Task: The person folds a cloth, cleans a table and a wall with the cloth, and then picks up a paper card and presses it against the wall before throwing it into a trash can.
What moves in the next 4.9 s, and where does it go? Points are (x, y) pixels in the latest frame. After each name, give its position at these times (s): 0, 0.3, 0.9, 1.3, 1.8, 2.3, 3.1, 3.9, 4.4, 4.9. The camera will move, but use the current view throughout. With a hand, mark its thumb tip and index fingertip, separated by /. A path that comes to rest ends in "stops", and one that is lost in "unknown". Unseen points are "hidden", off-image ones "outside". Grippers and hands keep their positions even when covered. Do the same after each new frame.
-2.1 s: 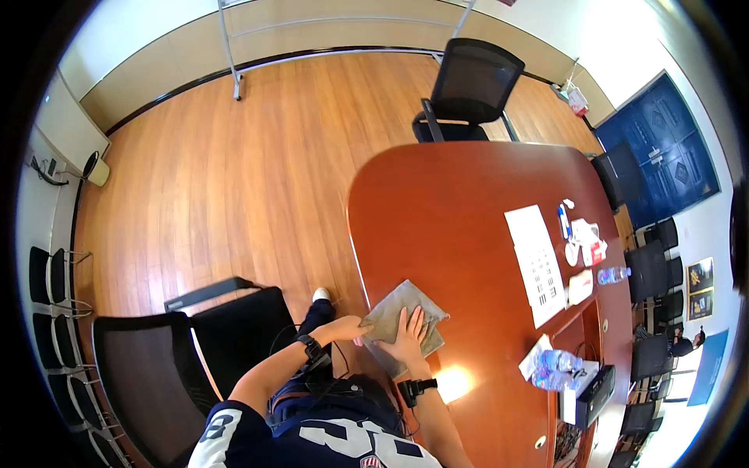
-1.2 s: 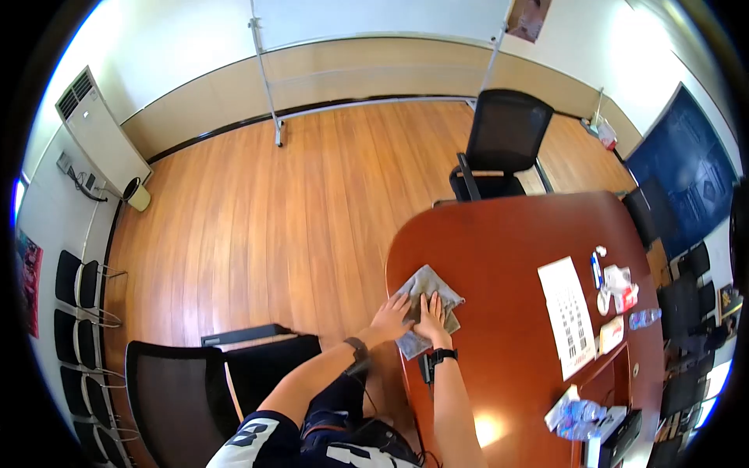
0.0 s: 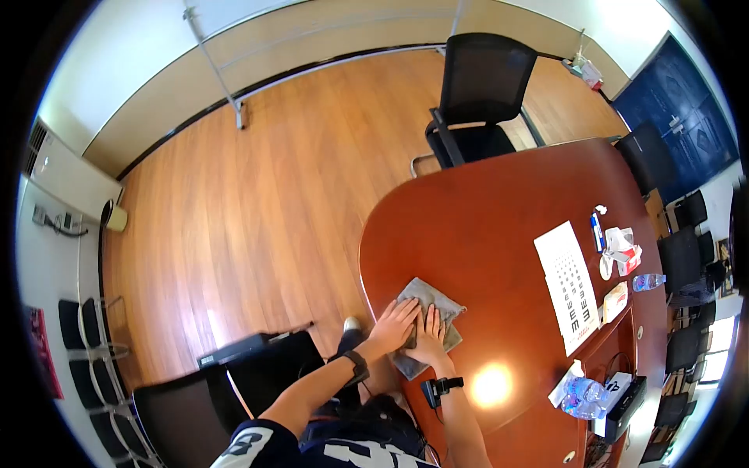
gray cleaning cloth: (426, 324) (431, 283) (436, 266) (439, 251) (427, 212) (422, 204) (434, 200) (457, 244) (474, 331) (466, 319)
left hand: (412, 326)/(418, 307) (420, 280)/(430, 262) (428, 263)/(438, 242) (432, 245)/(444, 228) (404, 205)/(422, 196) (393, 192)/(408, 190) (426, 189)/(446, 197) (446, 242)/(471, 252) (465, 331)/(487, 344) (457, 321)/(478, 337)

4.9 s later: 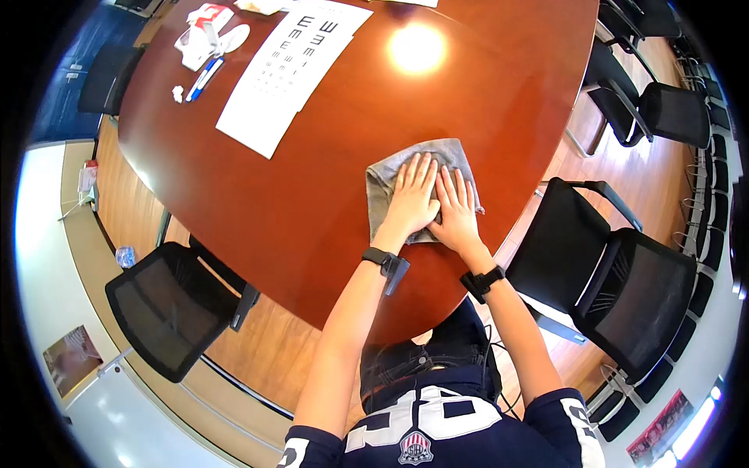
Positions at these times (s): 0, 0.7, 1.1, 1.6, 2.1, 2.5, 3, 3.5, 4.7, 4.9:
gray cleaning cloth: (421, 191) (334, 313) (368, 273) (455, 174) (494, 77) (497, 67) (481, 145) (377, 296) (461, 266) (477, 237)
left hand: (431, 199)/(433, 161) (341, 332)/(332, 306) (384, 297)/(372, 254) (472, 204)/(464, 151) (513, 100)/(501, 55) (512, 84)/(504, 47) (490, 167)/(491, 128) (383, 315)/(386, 285) (473, 275)/(466, 247) (485, 258)/(484, 218)
right hand: (429, 217)/(440, 174) (347, 345)/(338, 311) (373, 293)/(377, 259) unknown

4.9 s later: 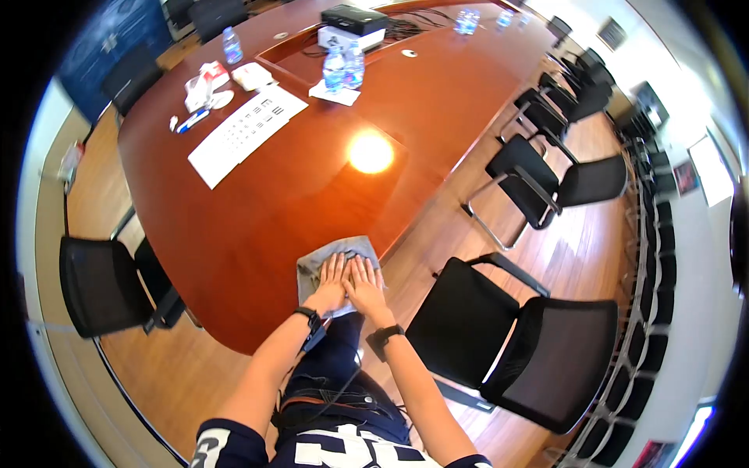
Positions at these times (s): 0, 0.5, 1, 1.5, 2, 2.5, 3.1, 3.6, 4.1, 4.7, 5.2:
gray cleaning cloth: (339, 273) (374, 218) (375, 211) (376, 214) (400, 193) (436, 153) (403, 195) (367, 232) (378, 226) (468, 130) (471, 137)
left hand: (349, 297)/(348, 260) (390, 242)/(383, 204) (388, 236)/(385, 200) (383, 258)/(379, 219) (430, 225)/(403, 199) (453, 183)/(444, 154) (414, 208)/(413, 197) (378, 258)/(364, 241) (398, 244)/(364, 232) (477, 155)/(462, 130) (472, 154)/(471, 134)
right hand: (344, 282)/(354, 261) (378, 223)/(387, 204) (377, 222)/(390, 201) (389, 245)/(387, 202) (425, 210)/(402, 179) (455, 177)/(446, 145) (413, 209)/(402, 192) (386, 245)/(364, 228) (403, 238)/(380, 221) (485, 139)/(475, 124) (488, 151)/(479, 132)

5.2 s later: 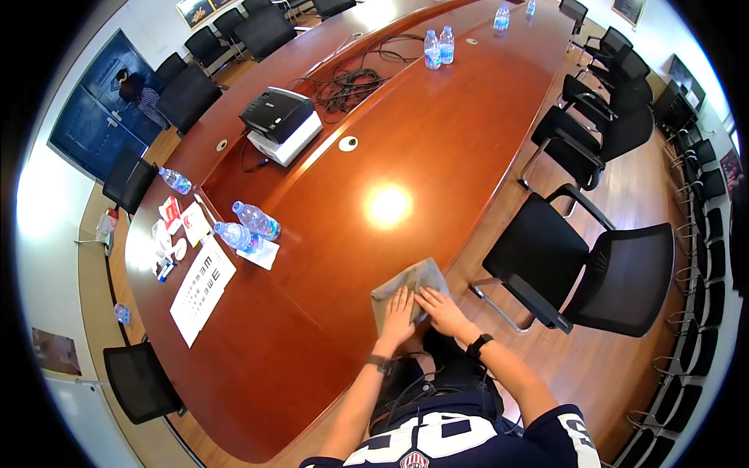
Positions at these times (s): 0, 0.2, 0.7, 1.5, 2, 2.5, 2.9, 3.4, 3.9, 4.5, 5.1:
gray cleaning cloth: (408, 300) (384, 327) (323, 405) (335, 380) (397, 303) (424, 254) (418, 256) (392, 288) (325, 350) (338, 345) (444, 226)
left hand: (411, 322)/(411, 292) (384, 351)/(388, 321) (335, 424)/(321, 406) (354, 392)/(334, 372) (416, 316)/(392, 290) (436, 267)/(425, 236) (437, 280)/(423, 246) (405, 315)/(396, 286) (333, 376)/(321, 357) (354, 354)/(327, 349) (463, 235)/(443, 217)
right hand: (433, 318)/(417, 296) (406, 341)/(389, 326) (334, 410)/(319, 406) (360, 375)/(339, 373) (430, 290)/(404, 287) (455, 254)/(433, 236) (447, 268)/(425, 242) (422, 304)/(398, 276) (351, 356)/(316, 345) (361, 349)/(332, 340) (477, 236)/(451, 215)

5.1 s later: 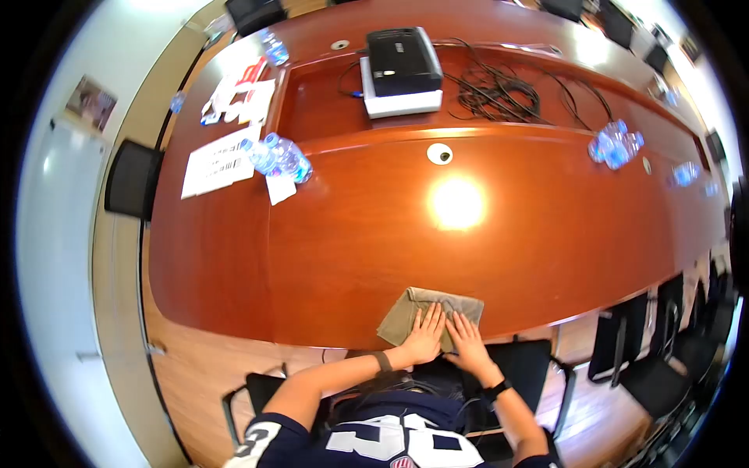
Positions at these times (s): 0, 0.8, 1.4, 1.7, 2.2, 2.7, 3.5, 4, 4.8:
gray cleaning cloth: (433, 321) (301, 315) (267, 331) (285, 310) (388, 299) (380, 299) (291, 311) (343, 293) (404, 322)
left hand: (438, 344)/(441, 314) (293, 329)/(291, 309) (285, 361)/(264, 336) (302, 338)/(285, 304) (376, 325)/(400, 290) (372, 322)/(383, 292) (292, 341)/(282, 321) (331, 323)/(327, 291) (379, 344)/(392, 314)
right hand: (446, 357)/(447, 321) (318, 335)/(297, 306) (281, 346)/(260, 332) (302, 321)/(282, 300) (394, 330)/(403, 300) (388, 339)/(391, 297) (295, 327)/(289, 317) (347, 307)/(347, 301) (384, 357)/(397, 322)

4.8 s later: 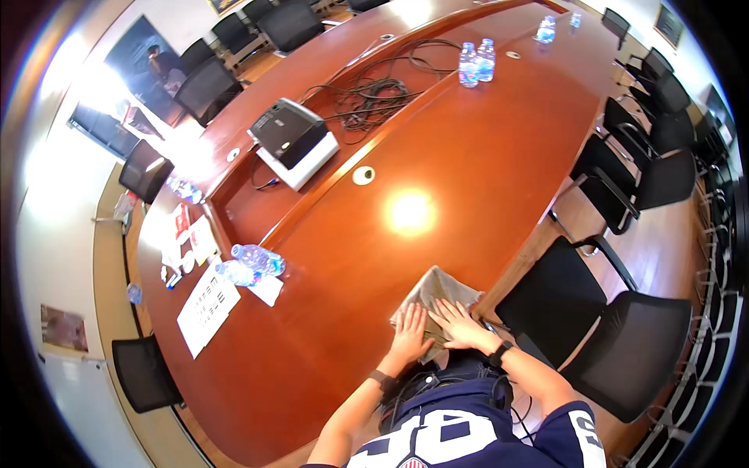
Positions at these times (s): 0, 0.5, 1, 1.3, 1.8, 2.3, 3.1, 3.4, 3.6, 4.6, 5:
gray cleaning cloth: (435, 308) (450, 296) (475, 261) (493, 234) (510, 208) (525, 158) (517, 166) (492, 210) (452, 252) (406, 275) (489, 176)
left hand: (433, 340)/(422, 310) (453, 334)/(443, 297) (473, 294)/(473, 252) (492, 266)/(493, 225) (506, 234)/(513, 197) unknown
right hand: (445, 346)/(431, 311) (462, 331)/(449, 301) (481, 294)/(478, 260) (497, 263)/(497, 231) unknown

